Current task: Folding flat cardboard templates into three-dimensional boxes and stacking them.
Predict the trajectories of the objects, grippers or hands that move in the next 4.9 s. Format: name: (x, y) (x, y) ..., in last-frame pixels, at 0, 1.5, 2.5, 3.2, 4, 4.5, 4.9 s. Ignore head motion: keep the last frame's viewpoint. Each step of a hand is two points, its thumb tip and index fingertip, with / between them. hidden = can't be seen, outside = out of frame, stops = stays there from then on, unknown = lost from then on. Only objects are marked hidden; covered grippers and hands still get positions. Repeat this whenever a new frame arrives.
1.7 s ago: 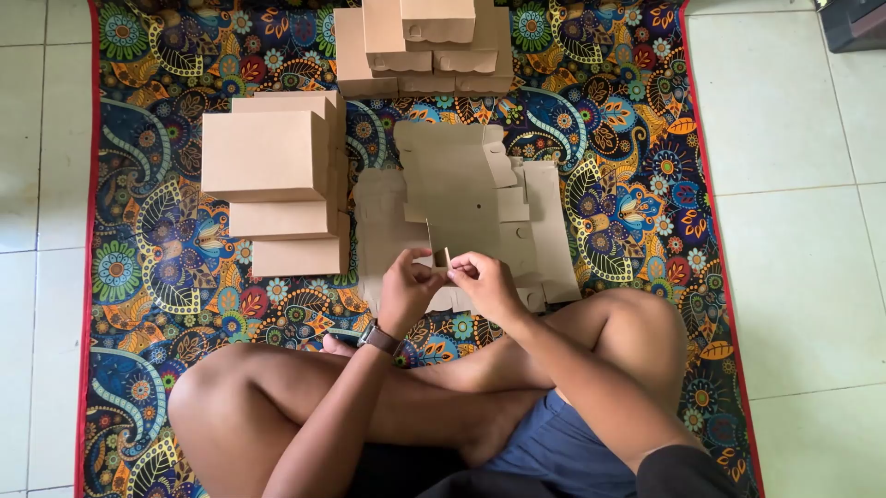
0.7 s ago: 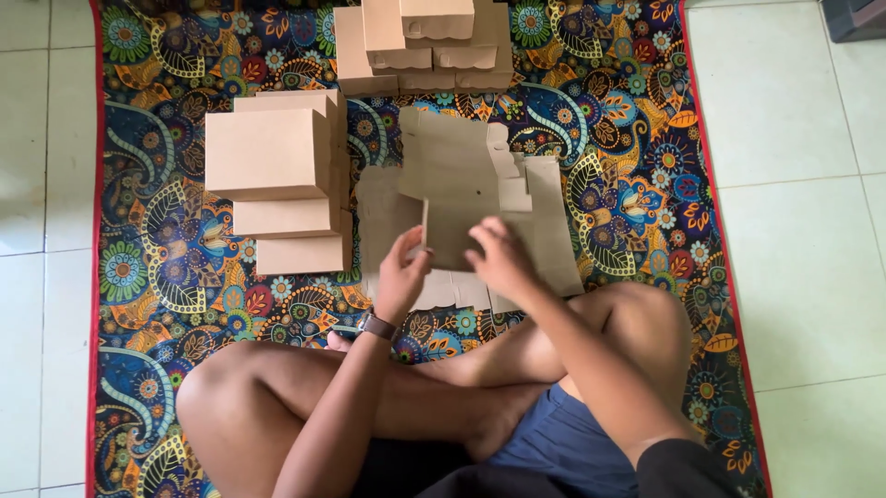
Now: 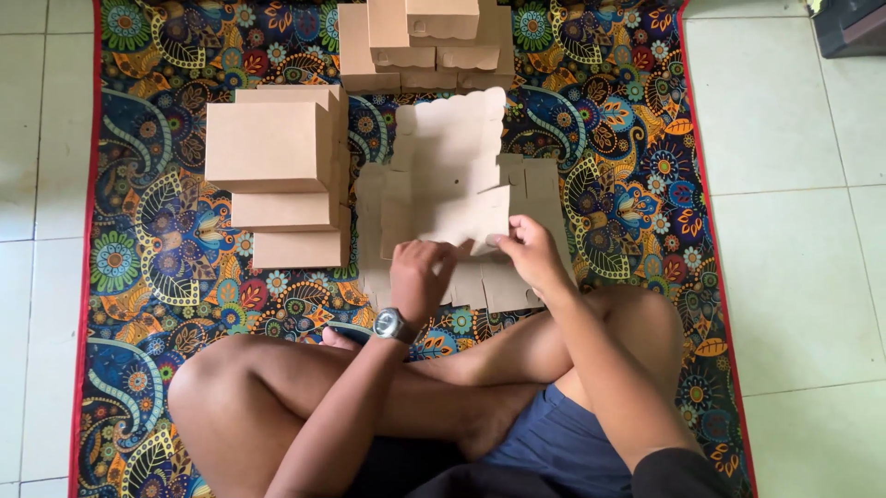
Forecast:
brown cardboard box folded from a template: (446, 180) (454, 225) (474, 223) (476, 218) (459, 233) (457, 252) (462, 226)
left hand: (456, 250)/(454, 249) (410, 235)/(402, 218) (450, 243)/(448, 253) (456, 246)/(454, 258) (468, 260)/(439, 233) (437, 253)/(434, 243) (409, 240)/(411, 235)
right hand: (493, 238)/(498, 226) (516, 264)/(503, 213) (462, 256)/(456, 255) (461, 251)/(456, 252) (456, 259)/(456, 264) (457, 270)/(460, 255) (511, 225)/(519, 203)

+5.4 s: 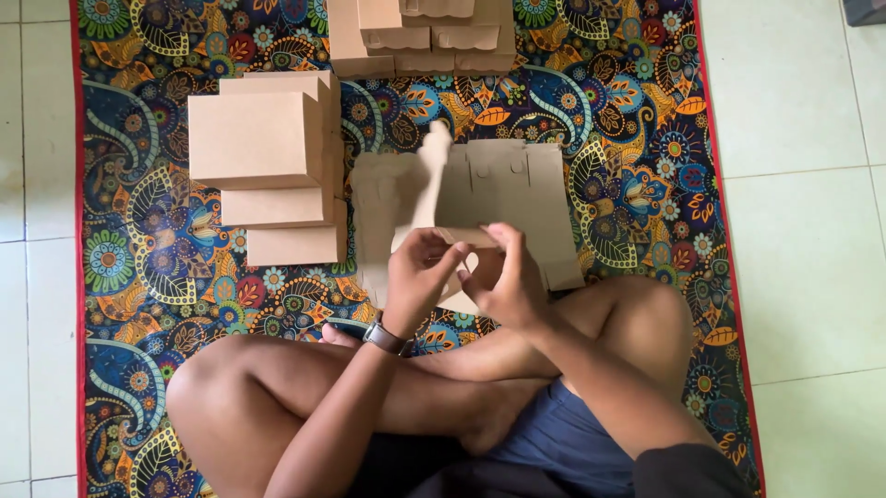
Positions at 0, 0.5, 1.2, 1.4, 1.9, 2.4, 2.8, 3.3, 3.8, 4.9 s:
brown cardboard box folded from a template: (450, 242) (440, 233) (434, 230) (434, 230) (431, 232) (431, 232) (429, 230) (438, 228) (458, 236) (475, 238)
left hand: (468, 248)/(453, 243) (445, 260)/(445, 230) (459, 254)/(458, 245) (456, 256)/(457, 245) (456, 256)/(457, 242) (450, 254)/(456, 243) (456, 253)/(456, 240) (465, 258)/(470, 242) (389, 219)/(392, 208) (461, 250)/(460, 243)
right hand: (458, 273)/(491, 223) (481, 252)/(480, 256) (476, 247)/(483, 259) (479, 246)/(483, 259) (474, 246)/(482, 259) (478, 245)/(483, 256) (476, 245)/(475, 263) (465, 243)/(483, 219) (499, 230)/(535, 190) (473, 248)/(471, 258)

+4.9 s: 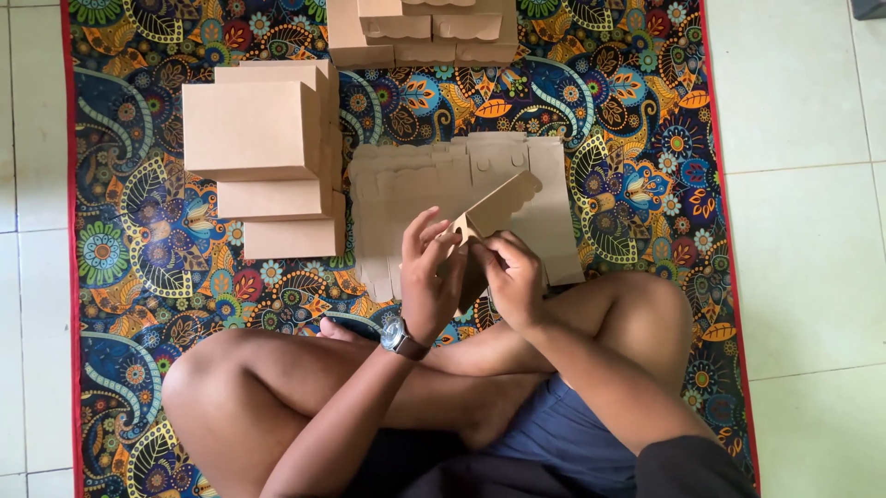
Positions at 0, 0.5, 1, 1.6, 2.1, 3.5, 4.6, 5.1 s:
brown cardboard box folded from a template: (478, 235) (478, 233) (479, 234) (476, 235) (442, 221) (450, 219) (451, 230) (450, 230)
left hand: (463, 247)/(462, 240) (461, 247)/(463, 242) (469, 249)/(464, 233) (442, 233)/(436, 214) (466, 246)/(444, 233) (451, 252)/(454, 229) (401, 241)/(416, 221) (411, 222)/(401, 219)
right hand: (475, 246)/(473, 255) (474, 246)/(471, 252) (469, 249)/(471, 262) (489, 230)/(497, 219) (491, 230)/(490, 225) (472, 249)/(494, 214) (512, 243)/(486, 224) (479, 223)/(491, 191)

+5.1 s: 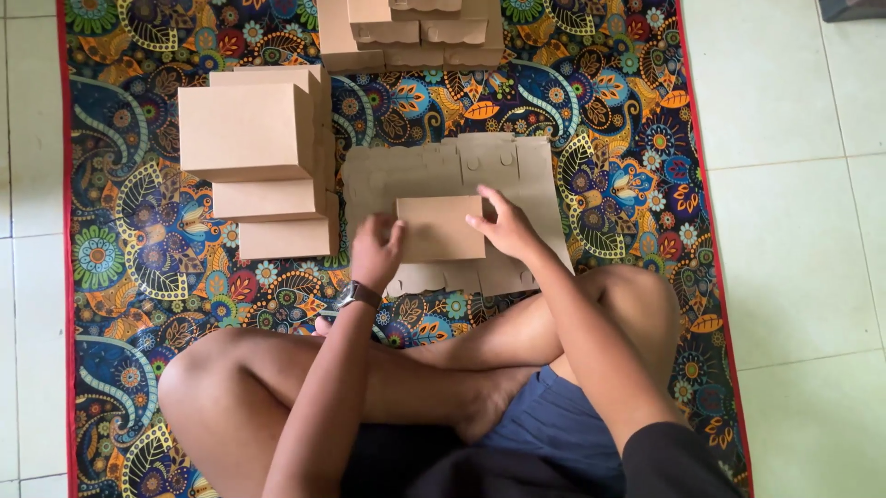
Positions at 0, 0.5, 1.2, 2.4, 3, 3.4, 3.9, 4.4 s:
brown cardboard box folded from a template: (440, 228) (517, 102) (523, 21) stops
left hand: (403, 222)/(393, 220) (432, 232)/(422, 197) (428, 211)/(420, 194) stops
right hand: (469, 221)/(479, 190) (553, 116)/(567, 111) (548, 33)/(554, 40) (548, 47)/(539, 34) (541, 35)/(537, 31) (540, 30)/(535, 28) (543, 30)/(536, 28) (547, 26)/(540, 20)

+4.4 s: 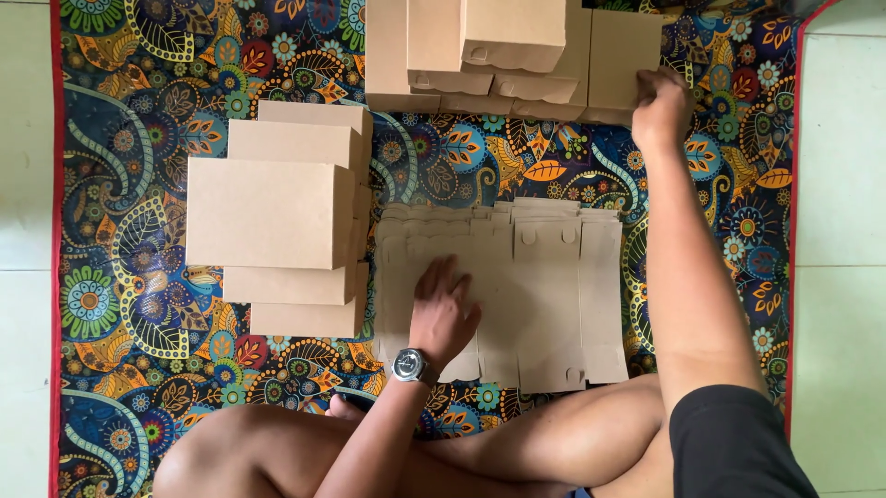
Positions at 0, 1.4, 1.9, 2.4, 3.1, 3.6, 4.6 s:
brown cardboard box folded from a template: (624, 66) (528, 61) (517, 58) (520, 46) stops
flat cardboard box template: (498, 297) (498, 297) (498, 297) (498, 297) (493, 315) (547, 330) (466, 268)
left hand: (475, 305)/(466, 282) (473, 306)/(466, 286) (474, 305)/(465, 283) (469, 346)/(482, 274) (485, 328)/(475, 294) (501, 394)/(501, 370) (415, 273)/(424, 269)
right hand: (653, 75)/(644, 63) (555, 87)/(547, 68) (545, 84)/(537, 65) (516, 244)/(506, 219) (547, 341)/(540, 339) (727, 321)/(720, 330) (521, 332)/(528, 305)

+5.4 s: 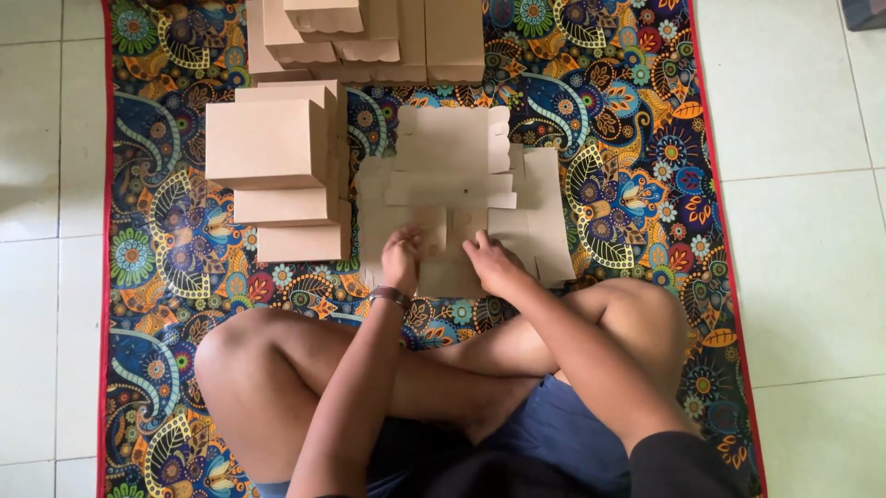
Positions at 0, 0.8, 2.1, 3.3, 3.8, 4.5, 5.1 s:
flat cardboard box template: (451, 205) (452, 199) (452, 210) (458, 247) (457, 247) (458, 250) (444, 238)
left hand: (410, 249)/(417, 225) (425, 250)/(433, 239) (453, 228)/(438, 222) (432, 222)/(431, 206) (422, 212)/(421, 204) (435, 211)/(429, 182) (426, 196)/(417, 175)
right hand: (492, 273)/(473, 253) (489, 277)/(466, 234) (488, 240)/(479, 219) (500, 220)/(483, 202) (487, 201)/(484, 196) (467, 202)/(490, 181) (507, 199)/(491, 190)

